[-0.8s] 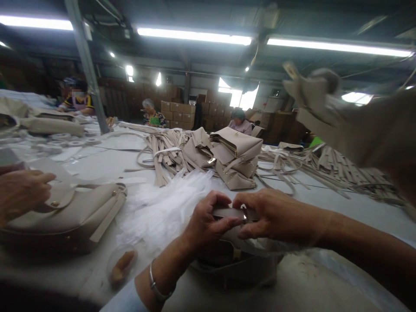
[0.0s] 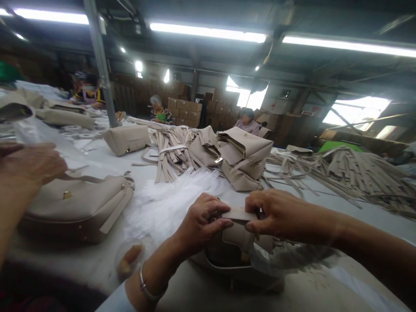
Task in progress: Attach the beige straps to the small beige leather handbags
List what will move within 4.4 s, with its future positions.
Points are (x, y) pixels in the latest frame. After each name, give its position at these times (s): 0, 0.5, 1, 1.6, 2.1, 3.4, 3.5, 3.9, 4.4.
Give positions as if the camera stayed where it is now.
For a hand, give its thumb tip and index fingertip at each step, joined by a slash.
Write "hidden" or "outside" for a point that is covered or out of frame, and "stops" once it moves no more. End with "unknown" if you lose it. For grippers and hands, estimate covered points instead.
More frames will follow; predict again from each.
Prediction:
beige leather strap: (239, 215) (235, 221) (234, 221) (236, 221) (235, 221) (228, 222) (226, 220) (231, 218) (226, 221)
left hand: (232, 223)/(231, 211) (225, 231)/(225, 213) (228, 231)/(226, 222) (230, 229)/(229, 220) (230, 228)/(229, 220) (229, 228)/(228, 218) stops
right hand: (249, 225)/(249, 218) (250, 230)/(236, 221) (245, 227)/(234, 218) (244, 222)/(236, 219) (244, 228)/(233, 220) (233, 223)/(223, 210) (230, 222)/(222, 209) (240, 220)/(245, 221) (231, 223)/(235, 223)

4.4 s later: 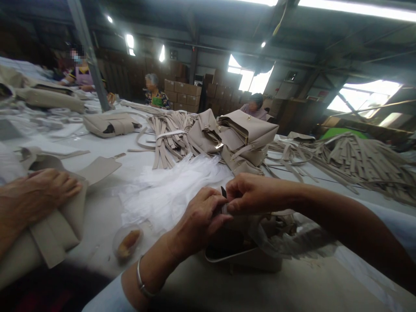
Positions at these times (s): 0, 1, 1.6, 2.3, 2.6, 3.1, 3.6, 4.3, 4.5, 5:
small beige leather handbag: (240, 243) (234, 245) (237, 241) (231, 239) (234, 234) (236, 237) (237, 234) (230, 237) stops
beige leather strap: (228, 208) (214, 209) (230, 207) (233, 204) (224, 190) (237, 196) (244, 202) (217, 207) stops
left hand: (230, 215)/(231, 203) (212, 203)/(205, 209) (209, 204)/(201, 210) (196, 204)/(189, 211) (169, 209)/(166, 213) (204, 203)/(204, 203) (214, 209)/(211, 210) (211, 206)/(210, 208) (212, 209)/(213, 210) (211, 207)/(211, 205)
right hand: (233, 210)/(237, 210) (220, 220)/(225, 214) (261, 234)/(242, 212) (269, 212)/(256, 209) (259, 201)/(249, 197) (265, 193)/(275, 200) unknown

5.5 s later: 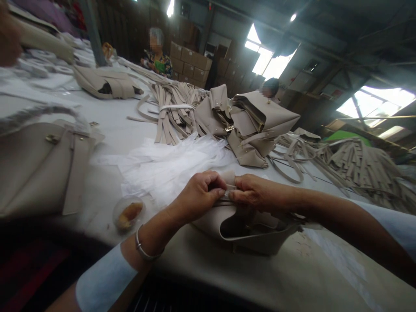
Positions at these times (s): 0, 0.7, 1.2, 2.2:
small beige leather handbag: (243, 224) (242, 221) (243, 222) (255, 222)
beige leather strap: (228, 196) (228, 193) (226, 196) (265, 194)
left hand: (222, 192)/(224, 192) (223, 191)/(221, 190) (219, 193)/(220, 193) (229, 189)/(224, 179)
right hand: (229, 196)/(244, 200) (229, 195)/(241, 196) (228, 197)/(236, 199) (306, 214)/(303, 209)

